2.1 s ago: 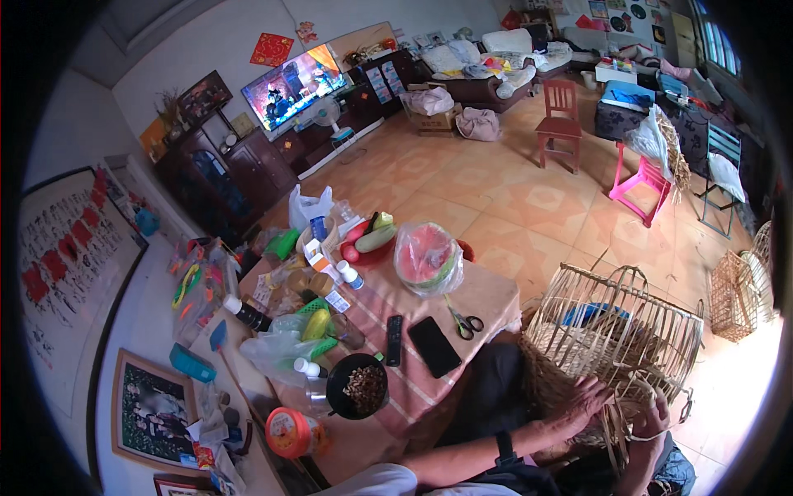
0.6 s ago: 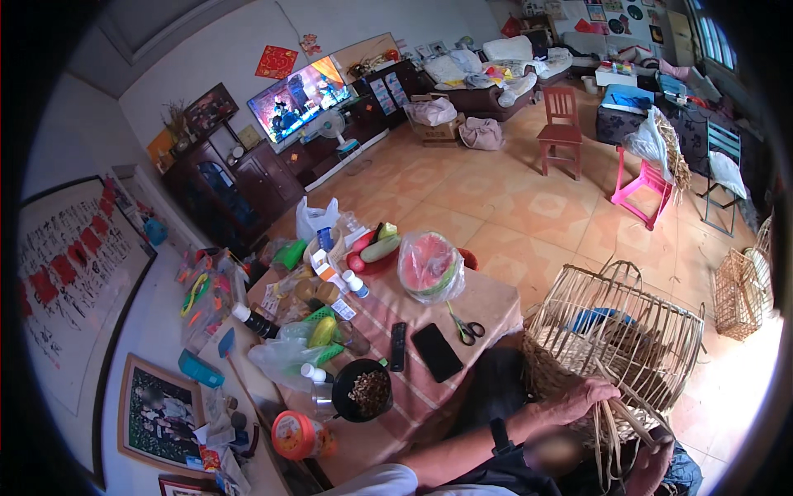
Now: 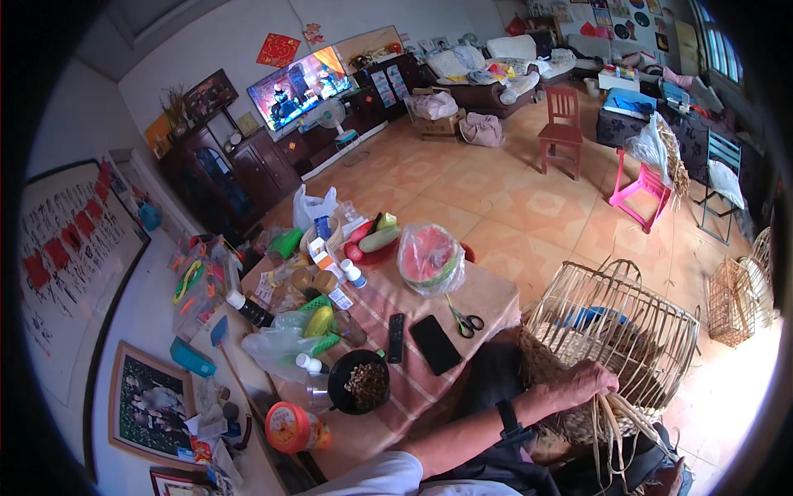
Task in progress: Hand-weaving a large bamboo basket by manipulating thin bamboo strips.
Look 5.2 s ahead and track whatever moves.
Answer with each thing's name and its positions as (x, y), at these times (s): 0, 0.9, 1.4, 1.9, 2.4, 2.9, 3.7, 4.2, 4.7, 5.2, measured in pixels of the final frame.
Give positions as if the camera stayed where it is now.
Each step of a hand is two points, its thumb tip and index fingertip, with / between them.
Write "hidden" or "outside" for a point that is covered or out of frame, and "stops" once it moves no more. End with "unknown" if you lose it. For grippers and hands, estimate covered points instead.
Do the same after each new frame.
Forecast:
large half-woven basket: (607, 343) (613, 358) (621, 356) (607, 346) (609, 344) (606, 346) (613, 357) stops
right hand: (678, 467)/(674, 458) (585, 442)/(590, 441) (656, 409)/(648, 420) (686, 448)/(681, 428) (640, 372)/(640, 379) (636, 371)/(635, 372) (631, 396)/(640, 385) (613, 405)/(625, 404) (649, 422)/(633, 433) (675, 462)/(665, 459)

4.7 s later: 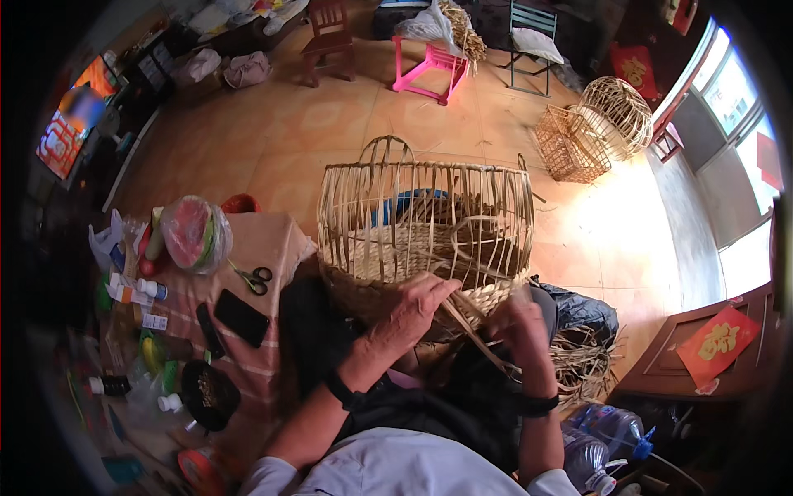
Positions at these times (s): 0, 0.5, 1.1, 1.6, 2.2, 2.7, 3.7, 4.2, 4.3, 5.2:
left hand: (440, 296)/(455, 283) (445, 286)/(454, 278) (447, 286)/(453, 276) (455, 303)/(458, 285) (444, 291)/(448, 273) (447, 293)/(444, 280) (451, 309)/(460, 279) (426, 316)/(438, 302) (413, 313)/(423, 299) (388, 291)/(410, 277)
right hand: (513, 297)/(500, 314) (579, 320)/(564, 320) (467, 338)/(478, 336) (539, 306)/(515, 315) (483, 246)/(481, 248) (471, 259)/(473, 257) (488, 269)/(490, 262) (456, 304)/(464, 318) (443, 302)/(451, 315) (580, 309)/(558, 316)

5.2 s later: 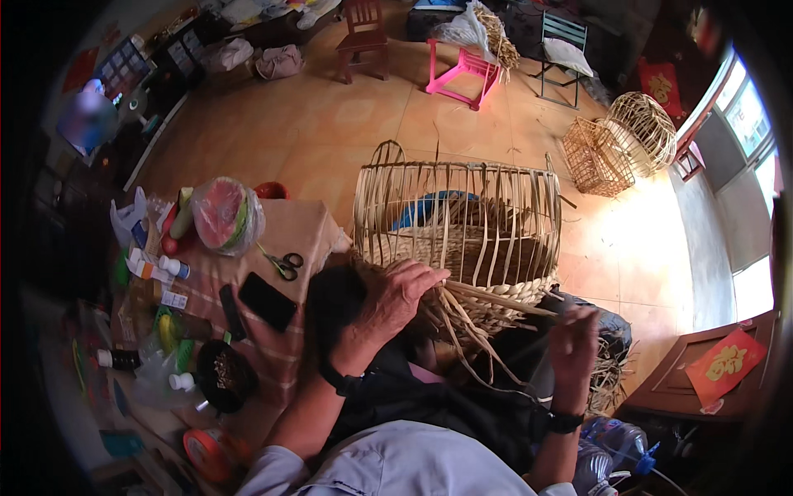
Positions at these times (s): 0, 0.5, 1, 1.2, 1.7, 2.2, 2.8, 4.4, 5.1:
large half-woven basket: (456, 246) (457, 244) (455, 245) (452, 244) (455, 242) (454, 241) (457, 242) (479, 234) (475, 233)
left hand: (423, 284)/(445, 272) (429, 303)/(453, 280) (441, 293)/(446, 278) (448, 287)/(442, 274) (441, 291)/(447, 264) (463, 304)/(456, 284) (446, 309)/(452, 280) (425, 267)/(420, 260) (405, 261)/(398, 265)
right hand: (601, 314)/(582, 319) (493, 348)/(502, 331) (559, 319)/(519, 326) (542, 300)/(523, 296) (484, 242)/(477, 255) (458, 275)/(461, 266) (488, 286)/(494, 273) (582, 397)/(580, 396) (570, 383)/(574, 378)

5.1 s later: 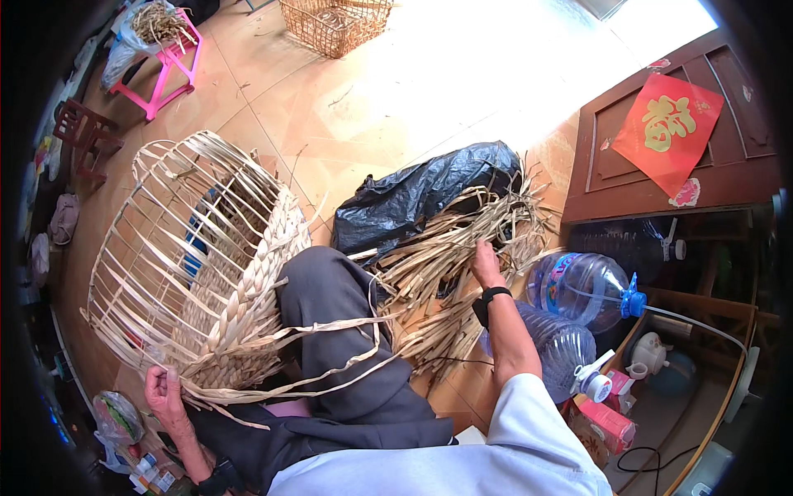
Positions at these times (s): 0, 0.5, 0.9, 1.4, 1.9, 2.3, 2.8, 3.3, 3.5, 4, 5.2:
small bunch of dried weaving strips: hidden hidden hidden (415, 257) (384, 293) (396, 292) (515, 242) (399, 303) (388, 320) (388, 330) (464, 249)
right hand: (476, 255)/(478, 246) (451, 306)/(452, 308) (421, 277)/(421, 275) (416, 273)/(421, 274) (391, 307)/(393, 303) (397, 304)/(400, 300) (497, 247)/(493, 246) (411, 317)/(415, 314) (406, 327)/(408, 329) (396, 343)/(399, 338) (444, 281)/(444, 280)

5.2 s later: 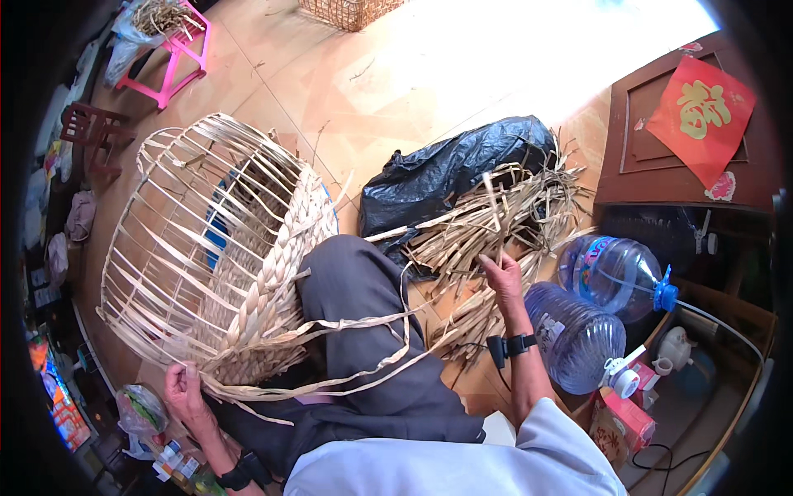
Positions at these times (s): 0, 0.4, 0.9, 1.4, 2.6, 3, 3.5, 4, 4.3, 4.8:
large half-woven basket: (217, 248) (217, 249) (218, 247) (215, 248) (216, 246) (218, 245) (216, 254) (180, 299) (185, 321) (180, 330)
small bunch of dried weaving strips: (498, 229) (448, 220) (506, 212) (502, 199) (464, 202) (459, 214) (477, 219) (350, 278) (226, 357) (213, 341)
left hand: (191, 366)/(191, 369) (189, 365)/(190, 369) (191, 366)/(192, 368) (192, 367)/(193, 370) (192, 371)/(192, 372) (194, 372)/(192, 375) (194, 365)/(195, 369) (198, 361)/(203, 353) (212, 357)/(211, 347) (213, 351)/(192, 334)
right hand: (476, 262)/(476, 262) (438, 243)/(451, 244) (491, 234)/(485, 244) (499, 213)/(498, 225) (463, 204)/(471, 206) (457, 217)/(463, 220) (473, 216)/(469, 212) (360, 285)/(359, 287) (232, 362)/(235, 351) (222, 348)/(227, 340)

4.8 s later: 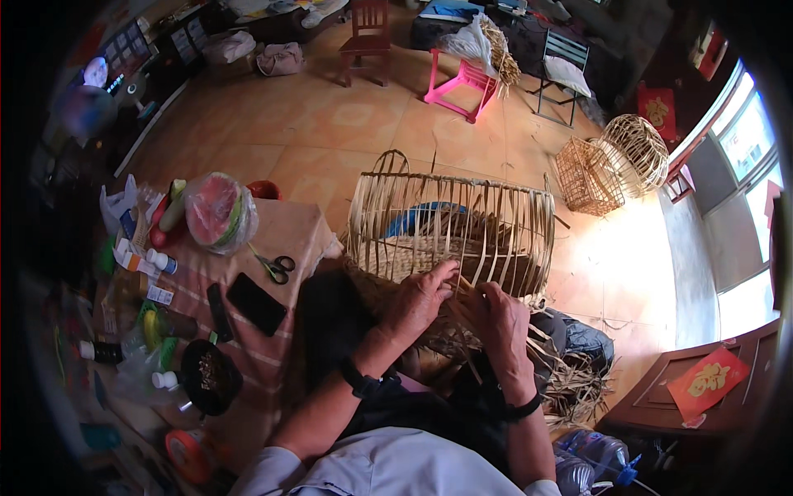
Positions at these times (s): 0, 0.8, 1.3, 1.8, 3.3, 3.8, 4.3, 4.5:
left hand: (450, 290)/(455, 267) (443, 296)/(449, 289) (451, 293)/(460, 283) (452, 311)/(456, 298) (461, 306)/(465, 295) (461, 311)/(467, 295) (450, 306)/(459, 290) (444, 319)/(454, 309)
right hand: (476, 297)/(484, 297) (485, 312)/(493, 311) (448, 342)/(463, 335) (489, 318)/(473, 326) (476, 279)/(480, 281) (484, 293)/(492, 265) (508, 277)/(515, 277) (486, 317)/(494, 309)

